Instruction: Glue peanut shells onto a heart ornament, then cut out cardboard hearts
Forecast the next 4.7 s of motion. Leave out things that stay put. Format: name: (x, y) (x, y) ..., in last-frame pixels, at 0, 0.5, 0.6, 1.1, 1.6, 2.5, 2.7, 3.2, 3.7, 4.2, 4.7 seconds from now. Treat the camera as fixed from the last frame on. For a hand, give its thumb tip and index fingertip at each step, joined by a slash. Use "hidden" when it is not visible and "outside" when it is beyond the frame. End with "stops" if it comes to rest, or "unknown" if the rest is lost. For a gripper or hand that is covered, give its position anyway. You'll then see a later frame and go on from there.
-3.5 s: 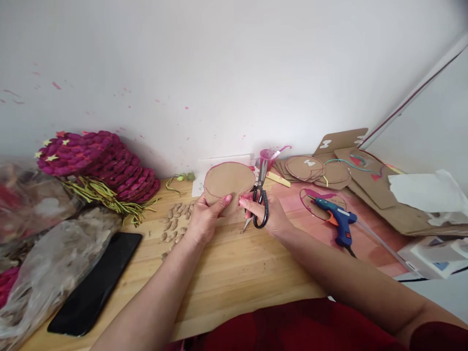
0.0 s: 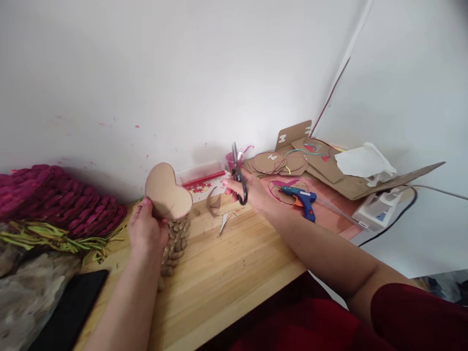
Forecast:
cardboard heart cutout: (185, 200) (174, 198) (199, 215) (222, 242) (213, 192) (204, 205) (202, 213) (209, 200) (211, 194) (212, 197) (211, 202)
black scissors: (238, 175) (238, 186) (239, 186) (227, 197) (244, 167) (236, 177) (232, 181) (238, 177) (237, 175) (234, 179) (232, 181)
cardboard offcut strips: (215, 203) (214, 208) (214, 208) (214, 208) (224, 219) (231, 219) (227, 223) (217, 234) hidden hidden outside
right hand: (218, 183)/(227, 190) (237, 193)/(246, 193) (238, 191)/(246, 192) (229, 226)/(232, 210) (230, 179)/(233, 177) (223, 192)/(227, 188) (220, 199)/(224, 193) (222, 188)/(228, 186) (220, 186)/(229, 184) (219, 189)/(230, 186) (217, 193)/(228, 190)

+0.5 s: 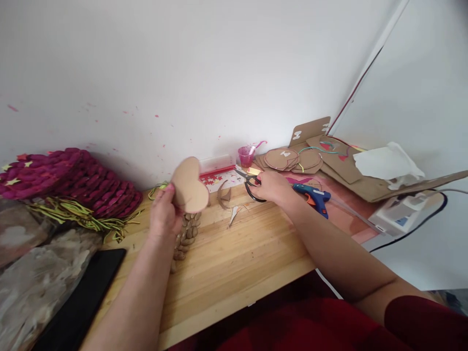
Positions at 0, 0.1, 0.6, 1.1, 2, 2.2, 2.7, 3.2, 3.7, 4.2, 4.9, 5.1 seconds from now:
cardboard heart cutout: (189, 187) (212, 205) (233, 232) (228, 182) (219, 195) (216, 202) (223, 190) (224, 185) (224, 189) (223, 193) stops
black scissors: (250, 180) (251, 180) (240, 189) (260, 159) (251, 169) (247, 173) (253, 169) (251, 168) (248, 172) (245, 174) stops
cardboard offcut strips: (225, 200) (225, 200) (225, 200) (234, 211) (242, 211) (238, 215) (228, 224) hidden outside outside outside hidden
left hand: (177, 184)/(174, 189) (199, 190)/(196, 194) (223, 202)/(225, 206) (241, 220)/(236, 198) (238, 212)/(241, 206) (242, 210)/(248, 195) (229, 214)/(231, 210) unknown
right hand: (248, 187)/(258, 188) (249, 185)/(258, 187) (242, 217)/(244, 202) (246, 171)/(248, 169) (238, 183)/(241, 180) (235, 189)/(238, 184) (237, 179)/(242, 178) (234, 177)/(243, 176) (233, 181)/(242, 179) (230, 184)/(240, 183) (230, 187)/(240, 182) (229, 189)/(239, 182)

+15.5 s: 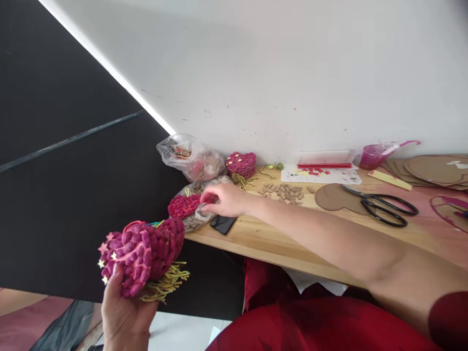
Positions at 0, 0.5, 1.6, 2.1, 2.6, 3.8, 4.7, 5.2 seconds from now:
stack of pink heart ornaments: (143, 253) (135, 260) (170, 188) (172, 186) (173, 183) stops
pink and red peanut shell heart: (184, 206) (181, 205) (212, 174) (218, 186) (215, 188) (193, 225) (180, 238) (159, 191)
left hand: (121, 261)/(133, 249) (114, 272)/(126, 260) (165, 187)/(171, 187) (162, 175)/(172, 180) (174, 183)/(159, 181) (166, 220)/(164, 215) (181, 249)/(177, 246) (152, 198)/(150, 195)
right hand: (202, 211)/(202, 203) (189, 224)/(183, 187) (212, 185)/(220, 160) (219, 195)/(223, 174) (216, 201)/(221, 172) (207, 218)/(201, 191) (201, 200)/(203, 201) (186, 211)/(188, 206)

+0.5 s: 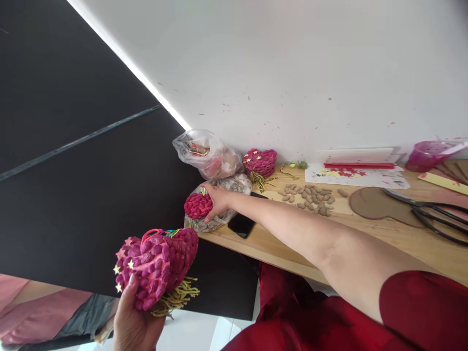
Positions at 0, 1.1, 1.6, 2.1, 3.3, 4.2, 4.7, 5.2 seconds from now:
stack of pink heart ornaments: (157, 265) (189, 187) (190, 185) (191, 182) stops
pink and red peanut shell heart: (198, 205) (232, 174) (239, 187) (236, 189) (210, 225) (197, 237) (176, 189) (187, 174)
left hand: (135, 273)/(146, 260) (183, 185)/(188, 185) (180, 173)/(189, 178) (191, 181)/(176, 178) (184, 219)/(181, 214) (200, 252)/(195, 247) (171, 197)/(169, 194) (177, 174)/(170, 173)
right hand: (207, 225)/(200, 186) (234, 186)/(241, 158) (244, 198)/(244, 174) (239, 204)/(242, 171) (225, 219)/(219, 190) (220, 200)/(221, 201) (204, 212)/(205, 205) (297, 220)/(291, 220)

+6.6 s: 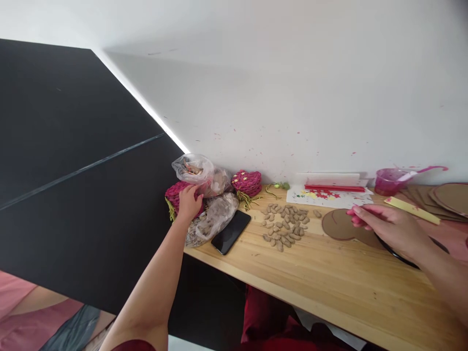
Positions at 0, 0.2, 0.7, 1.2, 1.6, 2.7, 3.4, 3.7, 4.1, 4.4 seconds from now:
cardboard heart cutout: (344, 225) (344, 225) (344, 225) (344, 225) (349, 226) (314, 190) (335, 230) (324, 235) (324, 238) (326, 241)
black scissors: (401, 253) (401, 253) (401, 253) (408, 239) (410, 237) (408, 221) (409, 214) (392, 217) (390, 215) (384, 210)
left hand: (202, 195)/(203, 189) (212, 197)/(212, 197) (292, 222)/(302, 227) (354, 240)/(342, 208) (347, 238)/(339, 210) (298, 185)/(298, 185) (327, 213)/(323, 217) (319, 215)/(316, 220) (320, 217)/(317, 221) (322, 220)/(323, 222)
right hand: (353, 209)/(351, 214) (359, 207)/(358, 213) (387, 195)/(371, 194) (383, 240)/(391, 225) (401, 250)/(404, 239) (401, 227)/(407, 227) (398, 220)/(401, 216) (392, 222)/(393, 220) (387, 220)/(394, 224) (384, 215)/(386, 215)

